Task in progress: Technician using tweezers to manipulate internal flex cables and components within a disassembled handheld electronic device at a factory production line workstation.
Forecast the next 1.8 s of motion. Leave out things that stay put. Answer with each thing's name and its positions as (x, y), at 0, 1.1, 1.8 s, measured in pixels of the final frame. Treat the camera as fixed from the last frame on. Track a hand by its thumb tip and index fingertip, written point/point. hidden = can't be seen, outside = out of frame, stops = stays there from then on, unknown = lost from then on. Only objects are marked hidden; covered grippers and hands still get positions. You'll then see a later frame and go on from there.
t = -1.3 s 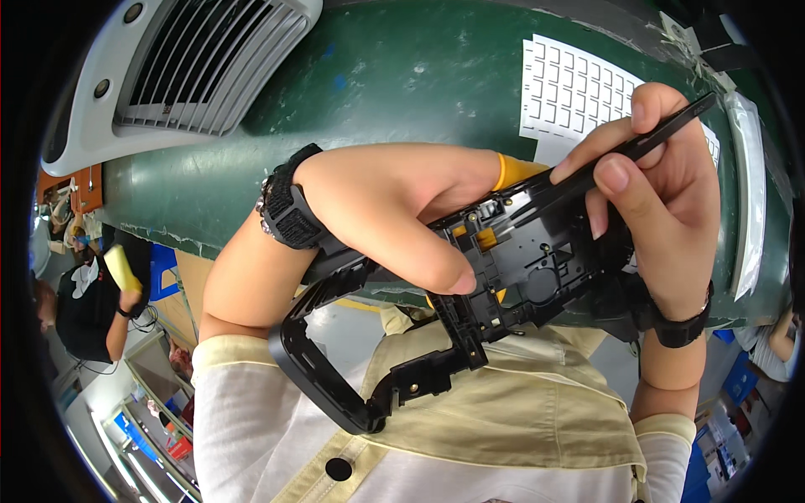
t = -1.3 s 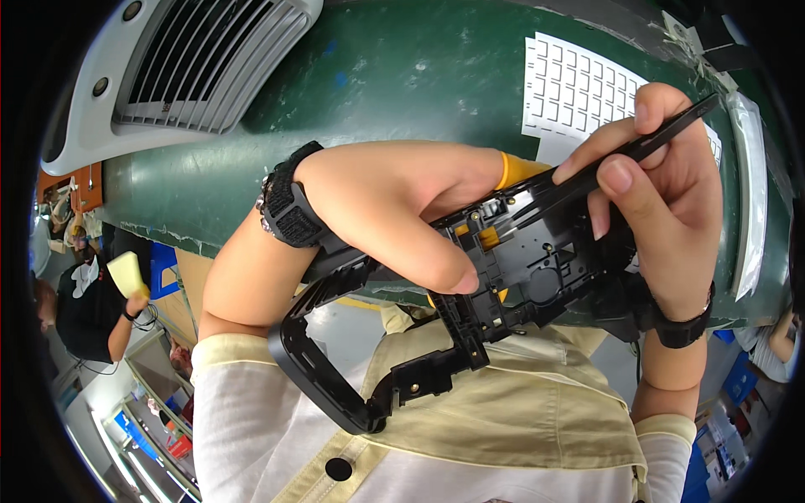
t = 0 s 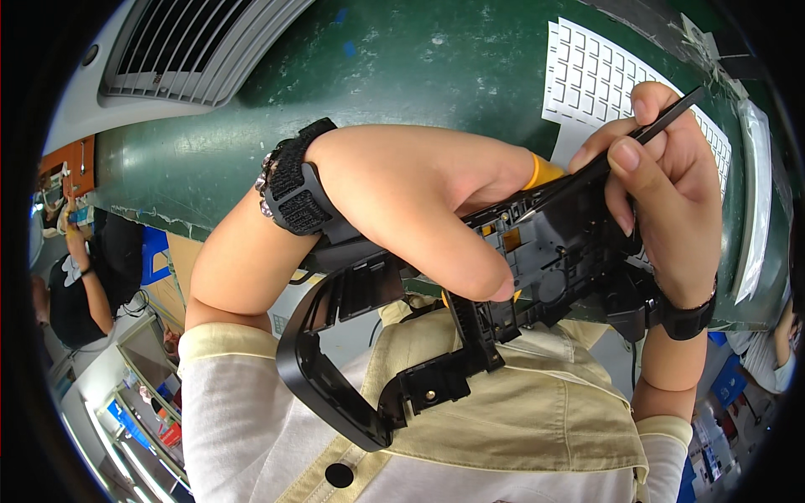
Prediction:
black tweezers: (606, 157) (615, 161) (660, 158)
right hand: (627, 129)/(632, 107) (641, 134)/(643, 106) (701, 149)/(689, 102)

